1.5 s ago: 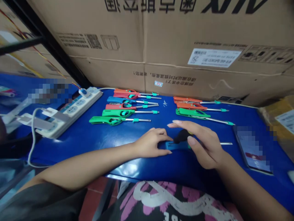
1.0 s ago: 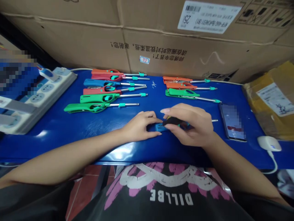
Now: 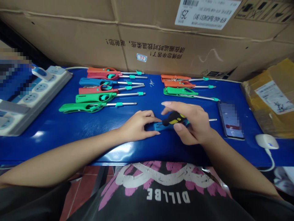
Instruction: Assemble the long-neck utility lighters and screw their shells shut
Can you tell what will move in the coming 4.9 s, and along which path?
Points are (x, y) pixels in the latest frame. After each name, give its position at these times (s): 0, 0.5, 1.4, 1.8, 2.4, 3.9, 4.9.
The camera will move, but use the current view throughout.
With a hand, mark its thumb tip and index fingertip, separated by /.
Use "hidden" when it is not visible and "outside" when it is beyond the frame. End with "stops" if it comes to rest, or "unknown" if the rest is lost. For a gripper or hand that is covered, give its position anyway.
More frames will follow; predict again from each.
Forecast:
blue utility lighter: (163, 126) (159, 127) (171, 125) (160, 124) (144, 112) (179, 76) (181, 77)
black and yellow screwdriver: (172, 118) (171, 121) (182, 100) (171, 110) (172, 110) stops
orange lighter body with metal neck: (180, 78) (180, 78) (180, 78) (180, 78) (180, 78) (180, 78) (181, 87)
orange shell cover half: (174, 77) (174, 77) (174, 77) (174, 77) (174, 77) (174, 77) (178, 84)
left hand: (160, 134)/(162, 123) (159, 133)/(161, 123) (156, 128)/(160, 117) (145, 125)/(150, 118) (130, 112)/(139, 103) (175, 77)/(176, 70) (167, 90)/(171, 85)
right hand: (171, 125)/(162, 108) (171, 127)/(161, 111) (181, 102)/(184, 95) (175, 113)/(171, 110) (178, 107)/(174, 109) (185, 95)/(184, 86) (195, 91)/(191, 88)

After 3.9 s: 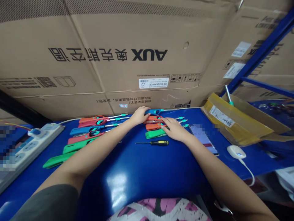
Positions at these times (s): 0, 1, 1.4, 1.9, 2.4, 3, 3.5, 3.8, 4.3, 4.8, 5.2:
orange lighter body with metal neck: (155, 118) (157, 120) (158, 121) (159, 120) (155, 142) (149, 152) (145, 153) (146, 154) (146, 155) (146, 157) (144, 158)
orange shell cover half: (153, 117) (154, 119) (155, 118) (156, 119) (149, 137) (145, 147) (139, 153) (139, 153) (139, 147) (137, 144) (135, 143)
teal plastic trigger: hidden hidden hidden hidden (152, 124) (152, 124) (151, 124) (148, 130) (153, 146) (150, 146) (150, 146)
clear fuel tank: hidden hidden hidden hidden (138, 145) (137, 155) (136, 156) (135, 157) (134, 157) (135, 157) (139, 158)
left hand: (152, 114)/(152, 109) (147, 125)/(151, 120) (147, 124)/(149, 123) (148, 122)/(152, 118) (140, 148)/(142, 142) (138, 157)/(142, 146) (134, 162)/(138, 149) (135, 161)/(137, 153) (134, 149)/(137, 147) (137, 162)/(135, 155) (139, 162)/(136, 161)
right hand: (162, 126)/(160, 119) (169, 122)/(166, 120) (171, 121)/(167, 120) (170, 122)/(167, 121) (167, 141)/(165, 142) (160, 133)/(161, 135) (155, 123)/(154, 125) (153, 131)/(154, 133) (158, 145)/(160, 148) (156, 155)/(163, 154) (147, 158)/(149, 155)

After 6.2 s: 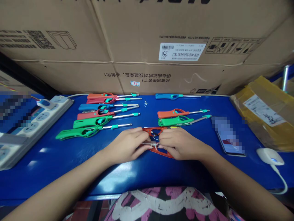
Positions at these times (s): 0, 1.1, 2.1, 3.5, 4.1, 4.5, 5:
black and yellow screwdriver: (167, 128) (167, 128) (167, 128) (167, 124) (164, 123) stops
orange lighter body with metal neck: (160, 152) (159, 147) (158, 145) (156, 147) (156, 147) (158, 146) (156, 140)
clear fuel tank: (151, 144) (147, 139) (147, 139) (142, 140) stops
left hand: (151, 146)/(148, 145) (149, 154)/(146, 145) (146, 150)/(141, 147) (137, 131)/(141, 133) (142, 132)/(142, 131) (147, 152)/(148, 144) (146, 146)/(147, 139)
right hand: (160, 145)/(166, 151) (178, 147)/(181, 143) (176, 144)/(179, 148) (175, 125)/(170, 117) (175, 126)/(174, 123) (180, 143)/(180, 144) (175, 139)/(178, 142)

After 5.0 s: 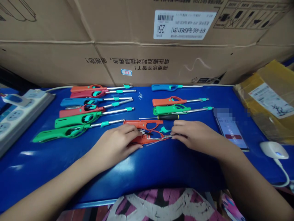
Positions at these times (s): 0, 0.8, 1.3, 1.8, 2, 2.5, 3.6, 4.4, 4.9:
teal plastic trigger: (164, 130) (161, 134) (156, 137) (155, 137) (155, 137) (154, 137) (153, 137) (154, 140) (153, 140)
left hand: (141, 145)/(142, 137) (143, 140)/(148, 136) (144, 139)/(147, 137) (145, 139)/(147, 138) (146, 139)/(146, 139) (146, 138)/(146, 138) (147, 145)/(147, 138) (148, 149)/(154, 144) (148, 149)/(152, 147)
right hand: (174, 136)/(177, 139) (168, 136)/(168, 138) (164, 140)/(165, 141) (163, 140)/(164, 141) (164, 139)/(165, 142) (163, 140)/(164, 142) (161, 142)/(160, 141) (167, 146)/(164, 144) (161, 147)/(159, 146)

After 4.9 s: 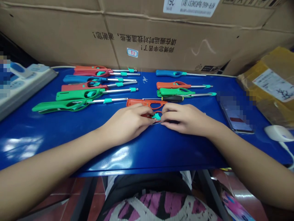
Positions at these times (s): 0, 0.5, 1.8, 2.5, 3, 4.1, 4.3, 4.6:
orange lighter body with metal neck: (158, 120) (159, 120) (159, 119) (163, 118) (163, 119) (157, 119) stops
teal plastic trigger: (157, 117) (158, 117) (157, 116) (159, 116) (160, 116) (162, 117) stops
clear fuel tank: hidden hidden (145, 108) (145, 108) (145, 108) (141, 110) (142, 109) (152, 116)
left hand: (152, 123)/(155, 124) (153, 123)/(157, 122) (153, 123)/(155, 124) (152, 122)/(156, 121) (152, 122)/(155, 119) (137, 110)/(137, 108) (139, 109)/(137, 108) (148, 118)/(152, 118)
right hand: (165, 123)/(163, 123) (166, 121)/(165, 123) (169, 123)/(169, 127) (178, 116)/(174, 118) (175, 118)/(179, 120) (168, 126)/(170, 126) (168, 125)/(171, 126) (166, 122)/(171, 124)

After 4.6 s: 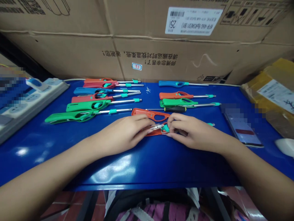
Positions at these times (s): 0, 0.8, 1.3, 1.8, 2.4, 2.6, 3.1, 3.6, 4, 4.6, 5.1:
right hand: (169, 134)/(174, 136) (168, 130)/(169, 132) (168, 129)/(168, 131) (168, 129)/(168, 133) (168, 128)/(167, 132) (169, 129)/(168, 133) stops

